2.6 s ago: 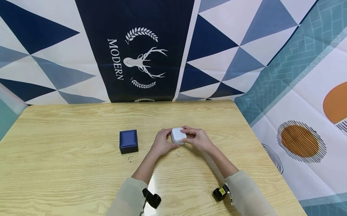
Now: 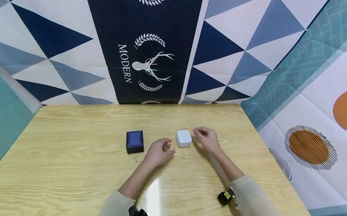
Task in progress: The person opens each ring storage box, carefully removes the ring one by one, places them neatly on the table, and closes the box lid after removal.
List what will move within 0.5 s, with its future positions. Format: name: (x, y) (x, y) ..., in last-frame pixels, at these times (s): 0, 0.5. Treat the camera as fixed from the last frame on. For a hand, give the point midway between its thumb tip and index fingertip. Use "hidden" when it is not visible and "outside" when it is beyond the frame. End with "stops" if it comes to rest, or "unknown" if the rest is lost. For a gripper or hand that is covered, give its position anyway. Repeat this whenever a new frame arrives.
left hand: (178, 146) (171, 153)

